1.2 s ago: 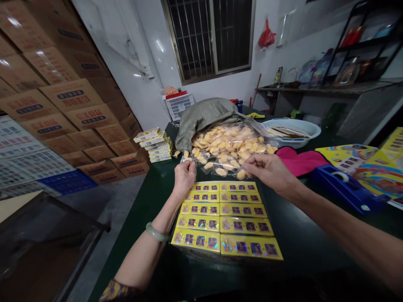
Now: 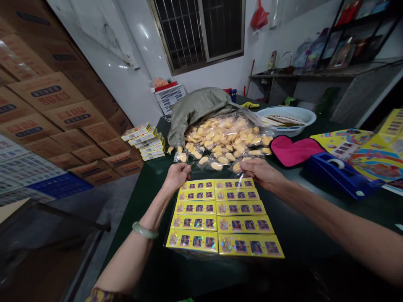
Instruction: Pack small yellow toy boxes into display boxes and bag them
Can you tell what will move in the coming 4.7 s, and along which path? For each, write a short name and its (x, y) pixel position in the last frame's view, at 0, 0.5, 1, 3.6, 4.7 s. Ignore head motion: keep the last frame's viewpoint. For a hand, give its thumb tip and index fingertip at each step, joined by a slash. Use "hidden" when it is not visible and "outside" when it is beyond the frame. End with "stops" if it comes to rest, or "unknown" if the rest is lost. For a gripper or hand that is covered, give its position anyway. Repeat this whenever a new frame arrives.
colorful display box filled with yellow toy boxes: (220, 218) (223, 218) (221, 226) (221, 217) (214, 195)
clear plastic bag: (218, 191) (221, 204) (219, 198) (220, 208) (213, 191)
left hand: (192, 167)/(191, 174) (193, 189)/(191, 186) (179, 179)/(175, 185) (167, 206)/(192, 209) (199, 235)/(184, 204)
right hand: (237, 164)/(242, 171) (239, 183)/(242, 184) unknown

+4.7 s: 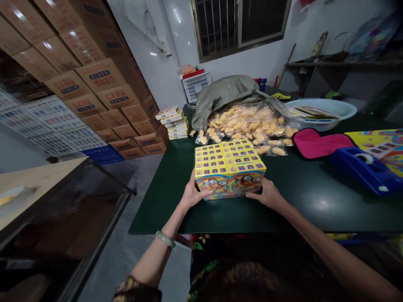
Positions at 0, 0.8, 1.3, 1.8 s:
colorful display box filled with yellow toy boxes: (228, 169) (231, 175) (230, 176) (223, 179)
clear plastic bag: (228, 166) (231, 171) (230, 173) (222, 172)
left hand: (213, 193)/(202, 172) (188, 170)/(189, 163) (194, 159)/(205, 164) (185, 172)/(186, 178)
right hand: (246, 196)/(248, 180) (273, 155)/(263, 147) (257, 180)/(254, 167) (253, 157)/(251, 161)

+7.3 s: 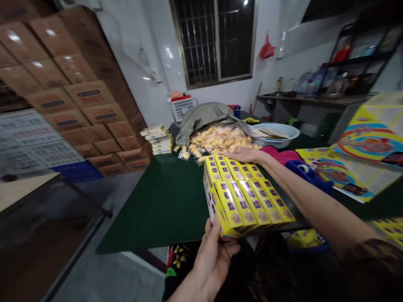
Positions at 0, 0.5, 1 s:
colorful display box filled with yellow toy boxes: (242, 197) (233, 199) (209, 193)
clear plastic bag: (242, 193) (233, 196) (206, 193)
left hand: (217, 212)/(226, 214) (189, 189)/(195, 191) (192, 198)/(199, 202)
right hand: (223, 155)/(232, 163) (247, 155)/(236, 154) (187, 173)/(186, 160)

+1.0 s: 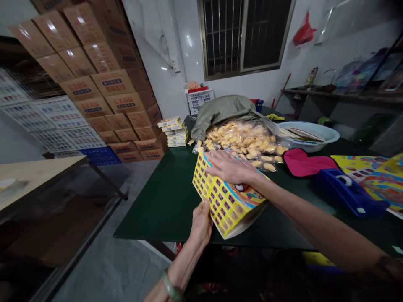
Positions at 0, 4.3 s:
colorful display box filled with yellow toy boxes: (228, 195) (212, 188)
clear plastic bag: (225, 195) (260, 107)
left hand: (211, 198)/(216, 202) (197, 174)/(201, 168)
right hand: (206, 171)/(205, 157) (265, 106)/(267, 116)

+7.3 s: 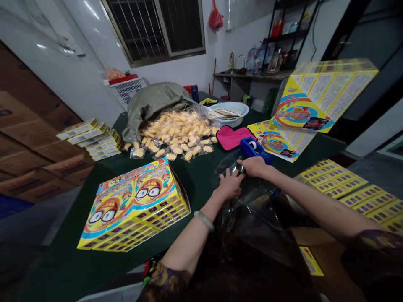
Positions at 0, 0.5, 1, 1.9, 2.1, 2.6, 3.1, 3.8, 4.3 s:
clear plastic bag: (246, 206) (247, 191) (247, 191) (205, 237) (161, 274) (116, 283) (94, 282) (78, 294) (82, 284)
blue tape dispenser: (256, 151) (253, 153) (255, 149) (237, 169) (237, 169) hidden hidden hidden hidden
left hand: (238, 189)/(246, 176) (239, 182)/(249, 173) (238, 183)/(251, 175) (165, 208)/(176, 199) (115, 232)/(137, 216) (30, 262)/(69, 255) (32, 258)/(77, 250) (44, 258)/(74, 253) (47, 250)/(65, 251)
right hand: (245, 169)/(238, 161) (250, 154)/(257, 144) (248, 149)/(254, 148) (200, 206)/(198, 171) (175, 201)/(179, 176) unknown

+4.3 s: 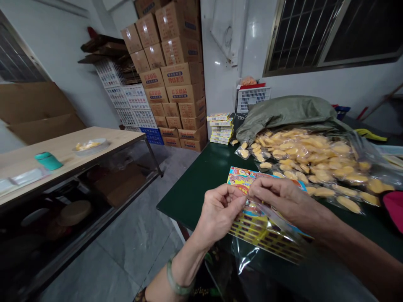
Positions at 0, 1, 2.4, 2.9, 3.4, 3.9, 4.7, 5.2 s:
clear plastic bag: (264, 243) (258, 244) (244, 252) (241, 246) (242, 251) (246, 252) (239, 253) (241, 251)
left hand: (253, 198)/(244, 202) (252, 198)/(244, 203) (237, 201)/(228, 218) (231, 192)/(234, 209) (231, 204)/(227, 212) (230, 203)/(232, 210) (233, 202)/(232, 211) (231, 192)/(231, 199)
right hand: (249, 190)/(259, 205) (247, 198)/(254, 202) (240, 197)/(243, 209) (231, 189)/(238, 202) (238, 197)/(239, 207) (239, 194)/(245, 206) (234, 198)/(238, 206) (239, 190)/(245, 202)

